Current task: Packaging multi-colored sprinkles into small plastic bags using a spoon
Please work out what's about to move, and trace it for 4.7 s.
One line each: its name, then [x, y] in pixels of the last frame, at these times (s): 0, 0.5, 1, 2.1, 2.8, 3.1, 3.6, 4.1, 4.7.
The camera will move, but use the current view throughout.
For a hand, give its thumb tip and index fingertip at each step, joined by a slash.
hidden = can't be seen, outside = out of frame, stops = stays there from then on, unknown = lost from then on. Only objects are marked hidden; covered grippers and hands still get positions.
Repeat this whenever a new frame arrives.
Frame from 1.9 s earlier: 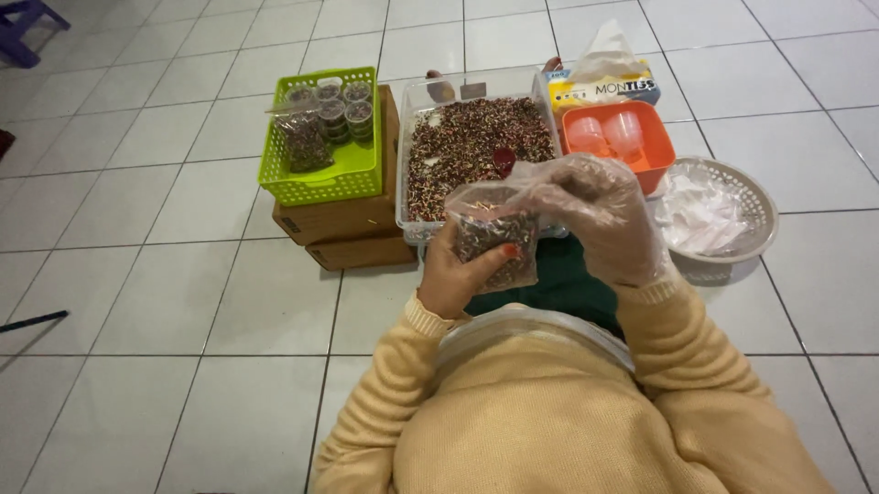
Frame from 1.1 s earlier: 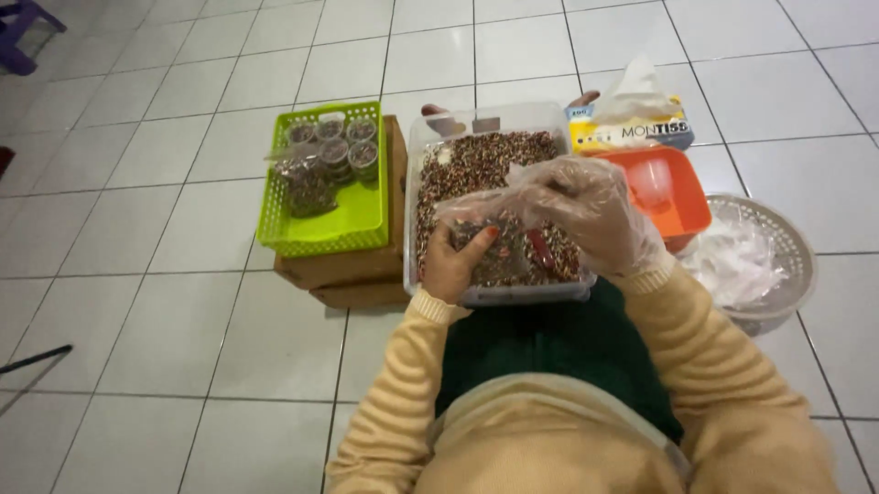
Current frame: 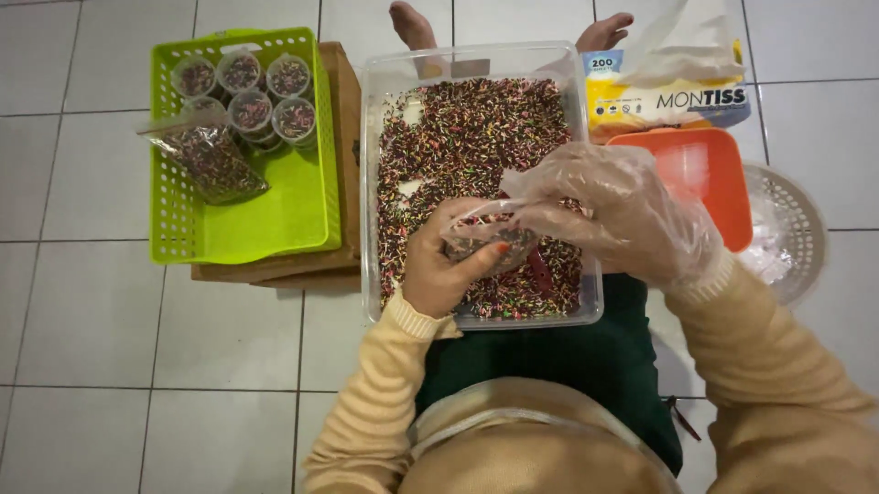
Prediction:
clear zip bag of sprinkles: [490, 237] [485, 243] [485, 252] [493, 253] [496, 258] [498, 260] [502, 263] [502, 267] [498, 277]
left hand: [504, 242]/[485, 203] [503, 254]/[489, 215] [513, 268]/[501, 221] [503, 264]/[493, 228] [514, 270]/[503, 234] [517, 273]/[504, 234] [519, 273]/[508, 238] [520, 276]/[513, 236] [528, 288]/[518, 256]
right hand: [515, 211]/[524, 201] [513, 213]/[523, 208] [494, 240]/[494, 210] [517, 229]/[504, 211] [516, 222]/[516, 225] [513, 220]/[509, 228] [506, 228]/[511, 224] [494, 238]/[495, 230] [484, 248]/[484, 245]

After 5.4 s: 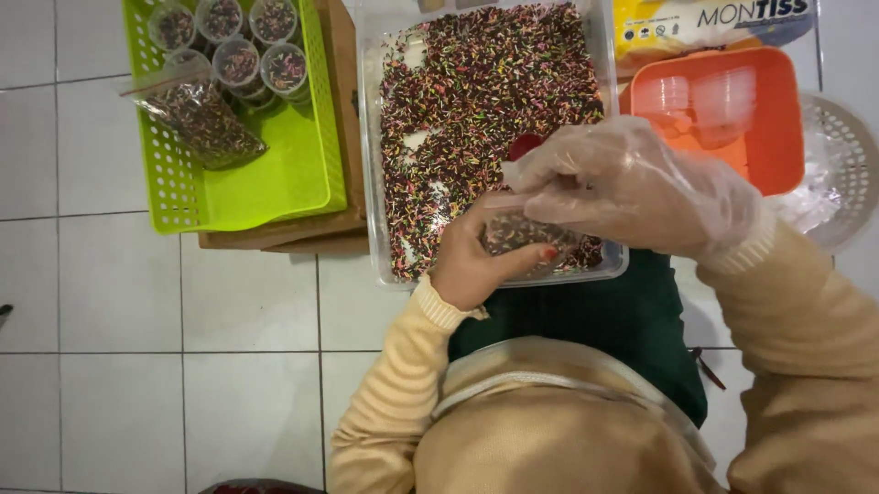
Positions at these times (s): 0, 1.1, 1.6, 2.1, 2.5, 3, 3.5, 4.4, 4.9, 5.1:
clear zip bag of sprinkles: [527, 233] [559, 244] [560, 239] [553, 235] [561, 234] [556, 237] [568, 251] [554, 254] [510, 251] [497, 245]
left hand: [547, 252]/[530, 201] [526, 223]/[529, 221] [517, 226]/[510, 225] [504, 218]/[496, 220] [531, 237]/[517, 228] [532, 229]/[526, 223] [533, 236]/[531, 234] [529, 240]/[535, 235] [473, 247]/[484, 241] [462, 243]/[468, 238]
right hand: [529, 202]/[522, 180] [583, 202]/[581, 205] [617, 191]/[633, 206] [608, 197]/[606, 194] [598, 193]/[598, 202] [578, 202]/[587, 207] [586, 217]/[587, 221] [562, 232]/[552, 227] [510, 218]/[538, 231] [515, 207]/[529, 217]

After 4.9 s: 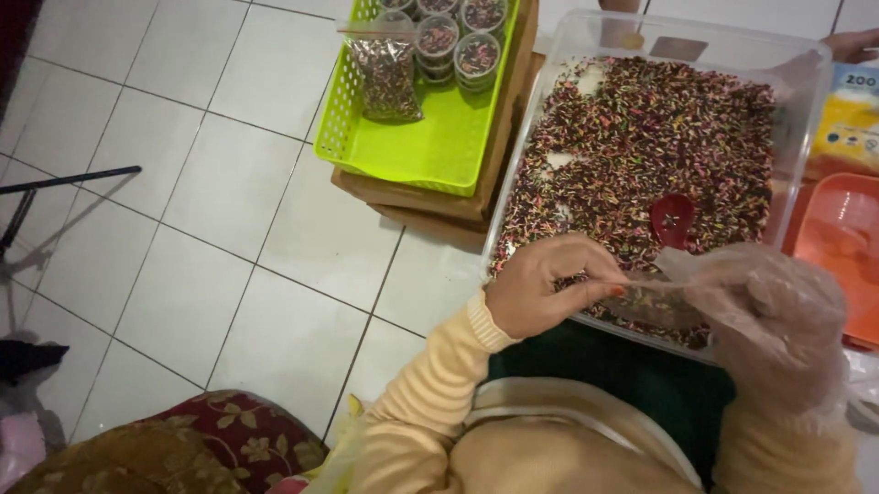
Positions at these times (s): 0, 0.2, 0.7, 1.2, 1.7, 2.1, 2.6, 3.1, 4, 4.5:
clear zip bag of sprinkles: [651, 302] [634, 291] [620, 270] [627, 271] [589, 251] [617, 245] [640, 253] [650, 257] [609, 293] hidden
crumpled white tissue: outside outside outside outside outside outside outside outside [701, 305] [580, 358]
left hand: [613, 284]/[624, 283] [600, 276]/[606, 274] [580, 255]/[574, 261] [620, 313]/[623, 266] [617, 296]/[609, 267] [634, 285]/[610, 217] [661, 302]/[635, 235] [669, 305]/[647, 242] [662, 362]/[666, 329] [646, 383]/[645, 324]
right hand: [663, 272]/[690, 295] [670, 263]/[678, 278] [653, 252]/[663, 257] [692, 243]/[684, 245] [703, 297]/[749, 222] [793, 333]/[833, 275] outside outside [671, 339]/[677, 315] [585, 363]/[589, 335]

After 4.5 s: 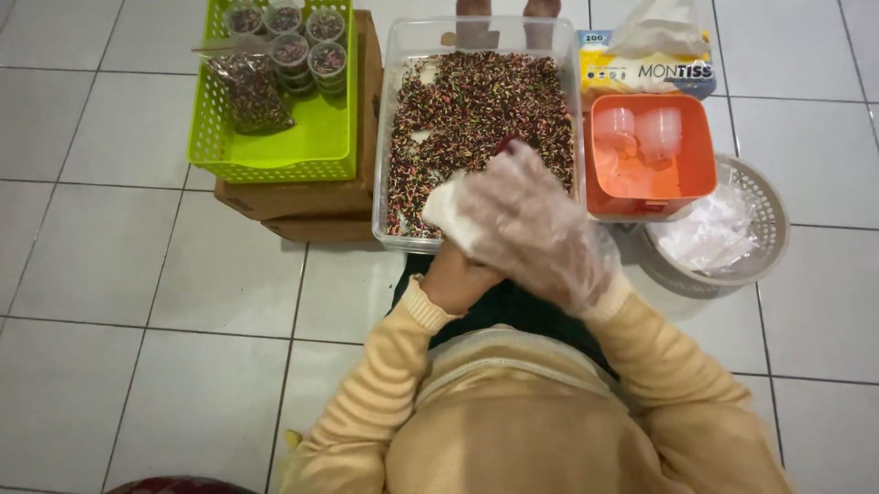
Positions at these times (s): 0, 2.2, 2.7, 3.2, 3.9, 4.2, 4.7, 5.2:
clear zip bag of sprinkles: hidden [468, 181] [483, 241] [468, 248] [466, 212] [431, 170] [398, 123] [282, 44]
crumpled white tissue: [450, 209] [462, 220] [549, 154] [510, 170] [475, 126] [465, 156] [465, 111] [529, 106]
left hand: [528, 262]/[515, 222] [428, 206]/[460, 181] [434, 212]/[500, 192] [429, 212]/[517, 220] [482, 247]/[469, 203] [449, 225]/[451, 188] [410, 163]/[377, 117] [302, 69]/[272, 60]
right hand: [466, 235]/[455, 198] [465, 274]/[450, 224] [565, 171]/[552, 152] [516, 199]/[509, 179] [482, 142]/[504, 168] [445, 206]/[473, 189] [478, 168]/[466, 160] [528, 140]/[541, 168]

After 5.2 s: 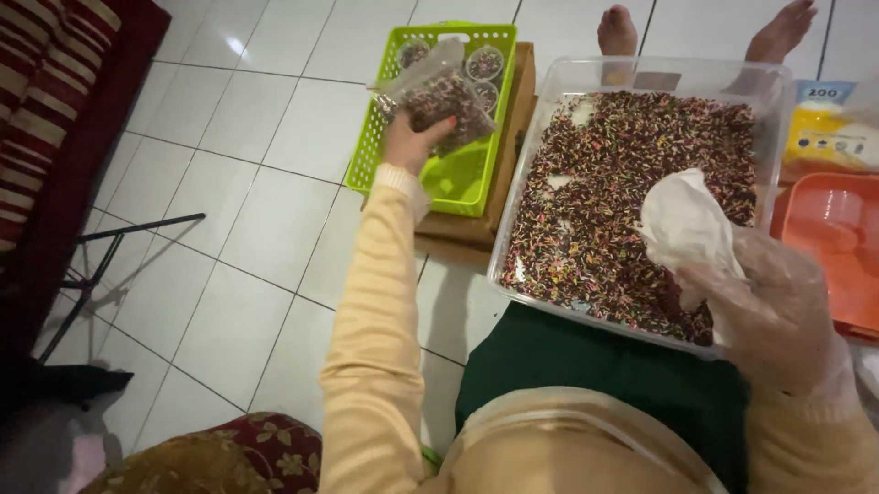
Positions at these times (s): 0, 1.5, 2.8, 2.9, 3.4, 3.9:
clear zip bag of sprinkles: [439, 102] [452, 115] [470, 124] stops
crumpled white tissue: [689, 231] [663, 235] [658, 240] [658, 242] [653, 244] [648, 242]
left hand: [453, 122]/[429, 107] [449, 139]/[430, 143] [463, 71]/[467, 72] [475, 64]/[479, 64] [480, 90]/[471, 74] [470, 80]/[469, 85]
right hand: [680, 260]/[690, 294] [663, 263]/[677, 293] [659, 278]/[656, 267] [661, 279]/[658, 268] [655, 285]/[646, 270] [660, 282]/[640, 271]

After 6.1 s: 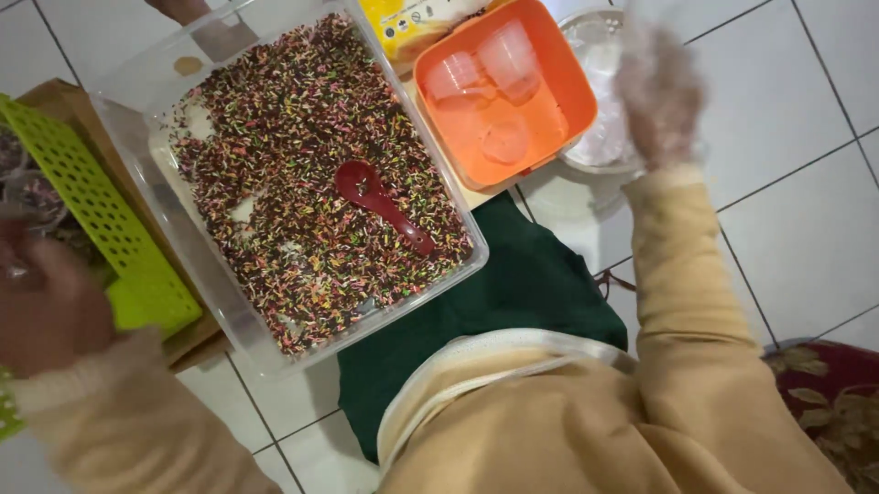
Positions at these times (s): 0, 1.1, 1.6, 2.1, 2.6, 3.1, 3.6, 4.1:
crumpled white tissue: [643, 41] [606, 72] stops
right hand: [627, 75]/[656, 42] [696, 78]/[680, 78] [714, 66]/[717, 75] [682, 75]/[665, 81] [647, 70]/[640, 79] [710, 29]/[722, 50] [671, 28]/[668, 39] [606, 25]/[608, 41]

